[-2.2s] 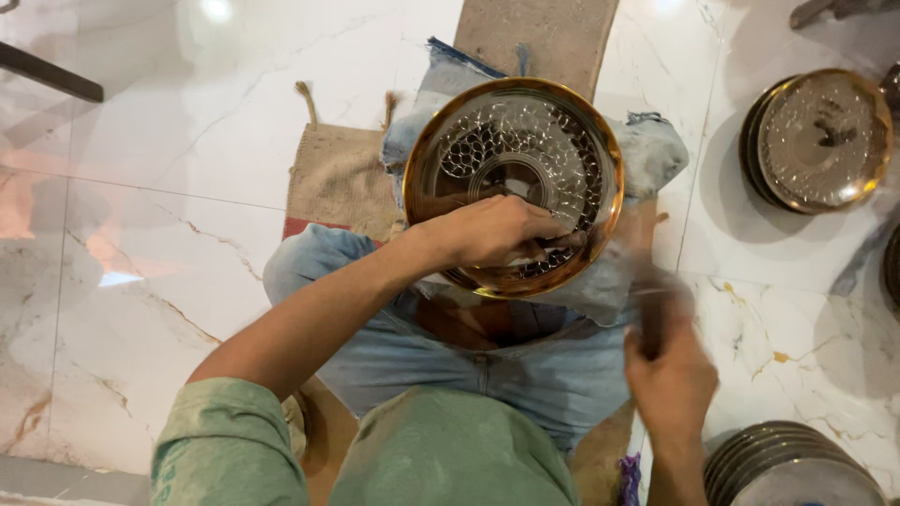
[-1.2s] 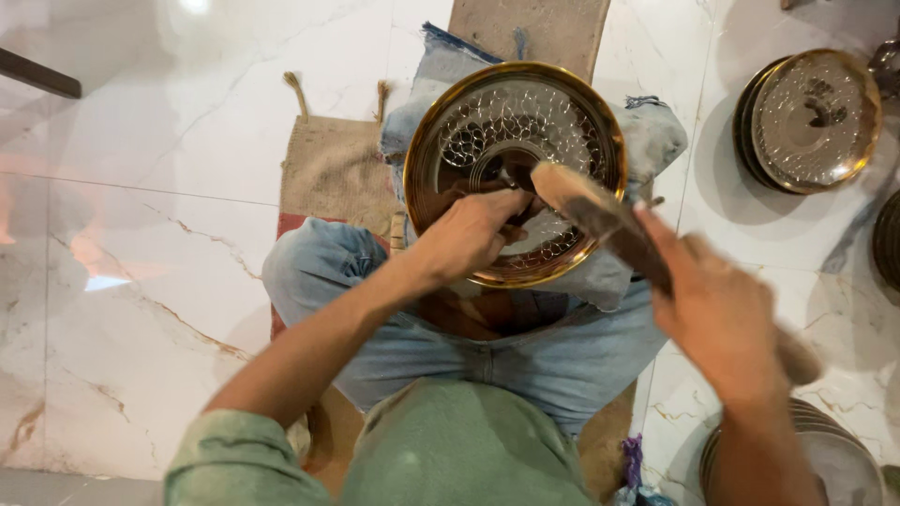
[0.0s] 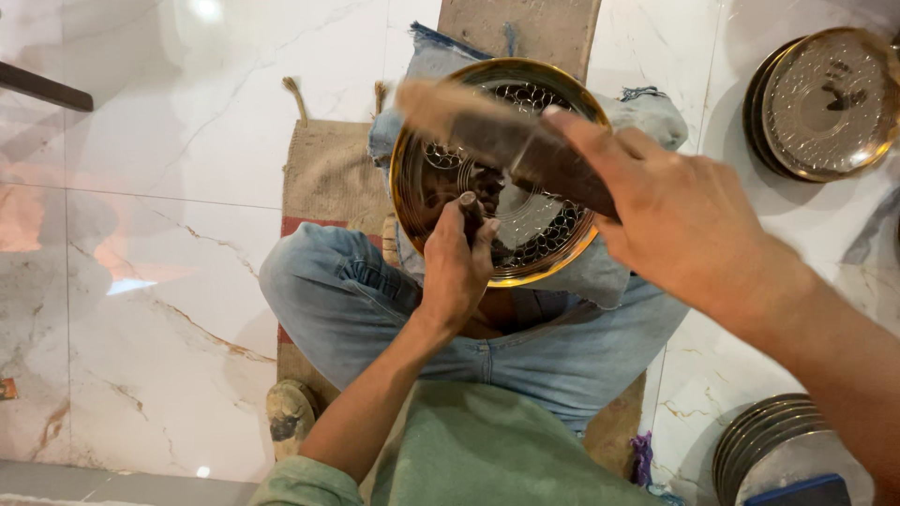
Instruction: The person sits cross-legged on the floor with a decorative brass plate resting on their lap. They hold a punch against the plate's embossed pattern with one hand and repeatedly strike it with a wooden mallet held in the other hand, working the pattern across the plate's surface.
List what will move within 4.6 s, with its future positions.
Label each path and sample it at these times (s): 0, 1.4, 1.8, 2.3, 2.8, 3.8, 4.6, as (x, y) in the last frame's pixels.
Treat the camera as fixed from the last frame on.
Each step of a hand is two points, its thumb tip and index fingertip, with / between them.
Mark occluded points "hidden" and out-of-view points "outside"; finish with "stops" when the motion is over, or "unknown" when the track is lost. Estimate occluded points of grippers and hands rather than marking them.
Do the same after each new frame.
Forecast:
wooden mallet: (591, 176) (648, 307) (696, 300) (665, 189) (678, 212) (650, 179) (632, 316)
metal punch: (470, 212) (561, 226) (562, 234) (495, 191) (463, 229) (488, 200) (570, 255)
left hand: (492, 223)/(476, 205) (533, 246)/(577, 216) (538, 251)/(577, 224) (504, 213)/(496, 189) (483, 225)/(469, 225) (508, 216)/(496, 194) (548, 269)/(585, 252)
right hand: (590, 218)/(553, 103) (615, 338)/(684, 296) (634, 305)/(707, 284) (650, 215)/(618, 131) (622, 209)/(523, 162) (637, 218)/(603, 99) (620, 339)/(662, 306)

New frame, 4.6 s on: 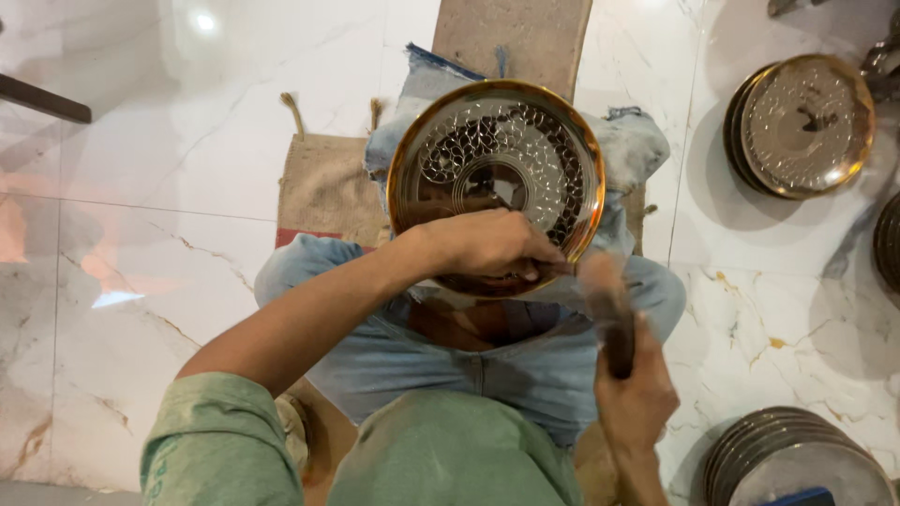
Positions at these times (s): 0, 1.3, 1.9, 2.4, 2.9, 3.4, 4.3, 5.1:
wooden mallet: (613, 326) (730, 275) (659, 284) (652, 238) (658, 244) (703, 275) (682, 265) (597, 169)
metal punch: (553, 267) (551, 209) (513, 184) (549, 203) (535, 192) (562, 217) (549, 208) (471, 195)
left hand: (532, 280)/(566, 265) (523, 230)/(563, 200) (525, 209)/(544, 167) (537, 225)/(560, 188) (531, 217)/(555, 184) (536, 238)/(577, 211) (530, 230)/(567, 201) (489, 210)/(472, 192)
right hand: (603, 349)/(641, 316) (647, 312)/(762, 266) (620, 324)/(681, 272) (597, 270)/(671, 227) (662, 271)/(675, 193) (641, 305)/(692, 254) (627, 297)/(683, 234) (602, 207)/(577, 108)

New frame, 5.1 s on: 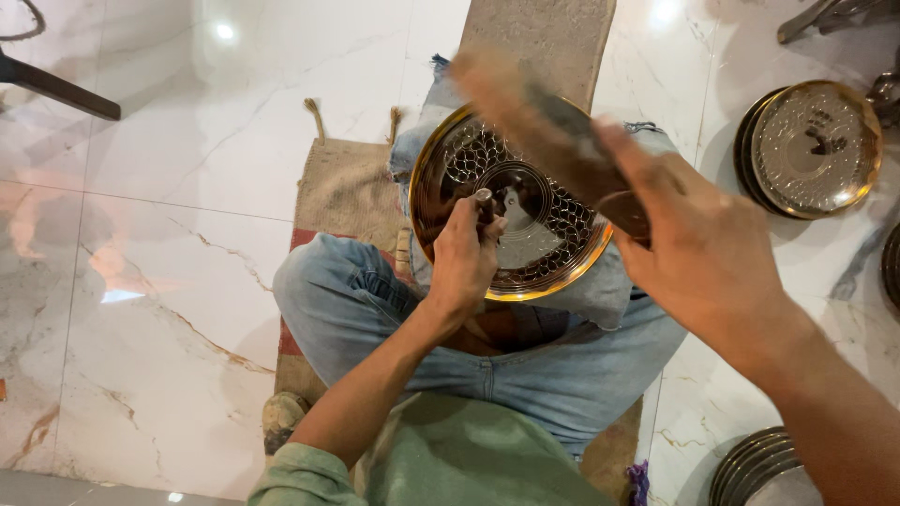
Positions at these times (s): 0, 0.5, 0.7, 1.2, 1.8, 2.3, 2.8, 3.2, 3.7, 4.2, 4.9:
wooden mallet: (612, 183) (644, 291) (641, 320) (699, 327) (662, 197) (670, 226) (687, 252) (662, 302) (662, 300) (682, 237) (635, 227)
metal punch: (484, 205) (552, 232) (561, 249) (565, 234) (517, 200) (473, 214) (512, 212) (551, 243) (549, 218) (540, 214) (457, 243)
left hand: (501, 220)/(485, 202) (526, 250)/(561, 222) (532, 261)/(573, 240) (537, 249)/(575, 230) (513, 223)/(523, 191) (492, 224)/(476, 219) (517, 230)/(516, 202) (530, 261)/(565, 238) (531, 240)/(558, 208) (523, 234)/(544, 205) (478, 236)/(463, 231)
right hand: (615, 219)/(596, 124) (633, 308)/(681, 252) (618, 339)/(676, 299) (633, 331)/(720, 304) (656, 242)/(646, 158) (631, 211)/(542, 151) (661, 258)/(638, 176) (619, 323)/(689, 279) (627, 328)/(708, 284) (654, 280)/(686, 206) (582, 225)/(485, 177)

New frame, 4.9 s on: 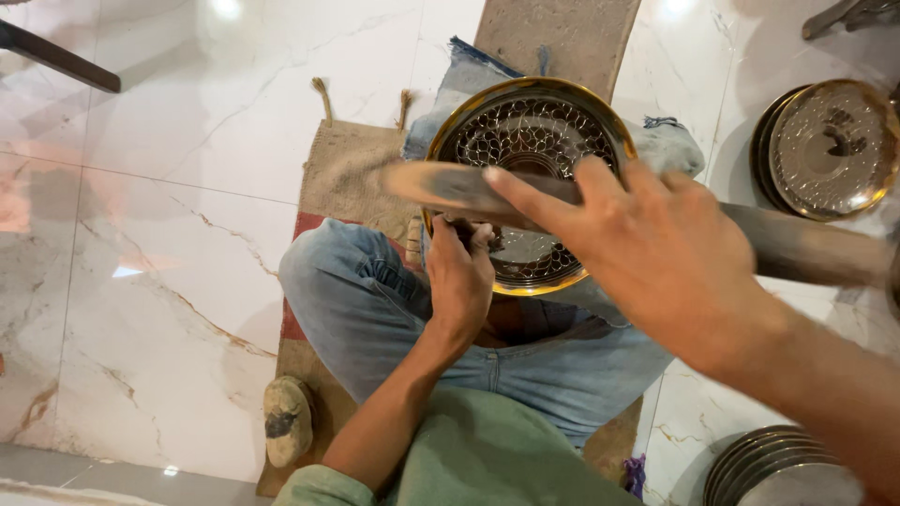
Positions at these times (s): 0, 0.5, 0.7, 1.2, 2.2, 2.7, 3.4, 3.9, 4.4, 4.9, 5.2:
wooden mallet: (647, 222) (683, 237) (688, 269) (633, 324) (711, 253) (626, 216) (644, 241) (694, 276) (649, 404) (654, 383) (677, 333)
metal punch: (463, 231) (503, 218) (533, 215) (559, 257) (515, 208) (464, 229) (523, 235) (579, 240) (594, 297) (596, 272) (581, 241)
left hand: (484, 224)/(469, 220) (515, 227)/(513, 203) (529, 238)/(535, 207) (533, 268)/(572, 250) (514, 232)/(519, 194) (488, 238)/(469, 228) outside (577, 283)/(599, 237) (558, 301)/(602, 301) (570, 289)/(612, 272) (567, 263)/(595, 229)
right hand: (593, 218)/(498, 166) (671, 245)/(615, 173) (672, 273)/(677, 195) (619, 352)/(674, 313) (678, 249)/(650, 166) (640, 236)/(524, 173) (595, 273)/(674, 224) (637, 295)/(722, 251) (620, 411)/(646, 393) (639, 390)/(657, 368) (656, 350)/(677, 316)

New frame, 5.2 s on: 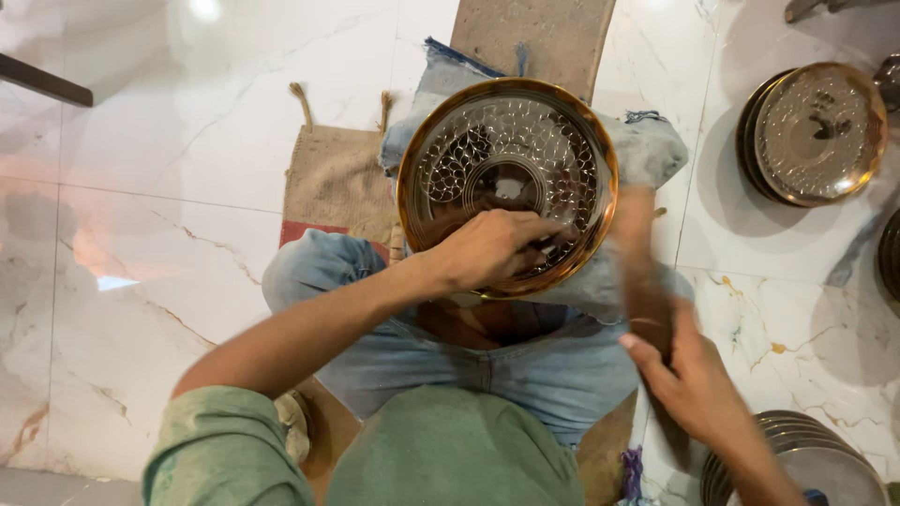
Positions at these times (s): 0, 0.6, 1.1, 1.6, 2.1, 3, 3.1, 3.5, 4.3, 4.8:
wooden mallet: (650, 323) (637, 139) (697, 252) (647, 358) (652, 374) (684, 284) (653, 262) (662, 210) (651, 365) (681, 355)
metal punch: (553, 239) (479, 233) (518, 230) (569, 292) (579, 278) (490, 232) (488, 242) (485, 235) (566, 287) (577, 272)
left hand: (540, 261)/(565, 227) (501, 241)/(483, 228) (526, 250)/(529, 219) (543, 302)/(583, 292) (557, 298)/(594, 274) (516, 244)/(498, 225) (513, 252)/(494, 232) (506, 249)/(493, 230) (541, 302)/(575, 287) (554, 292)/(593, 272)
right hand: (630, 341)/(651, 307) (609, 204)/(636, 108) (663, 258)/(664, 177) (611, 363)/(670, 349) (605, 379)/(683, 356) (643, 311)/(701, 243) (641, 292)/(661, 216) (613, 215)/(596, 126) (615, 359)/(667, 345) (630, 357)/(706, 337)

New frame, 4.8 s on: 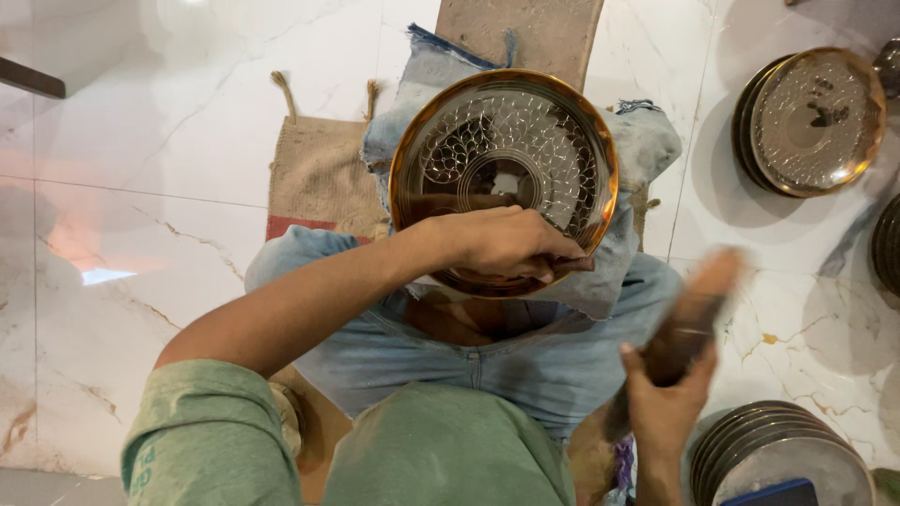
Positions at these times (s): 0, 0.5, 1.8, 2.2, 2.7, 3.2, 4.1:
wooden mallet: (675, 344) (682, 288) (688, 236) (666, 294) (658, 361) (730, 353) (686, 212)
metal punch: (570, 263) (550, 244) (504, 232) (553, 254) (564, 215) (568, 265) (469, 235)
left hand: (547, 284)/(586, 262) (536, 263)/(569, 233) (514, 246)/(514, 221) (538, 277)/(567, 249) (550, 250)/(584, 210) (541, 283)/(582, 264) (492, 242)/(475, 227)
right hand: (624, 347)/(700, 326) (641, 309)/(690, 256) (652, 243)/(633, 167) (638, 312)/(687, 271) (608, 368)/(678, 352) (644, 338)/(703, 331) (648, 217)/(583, 140)

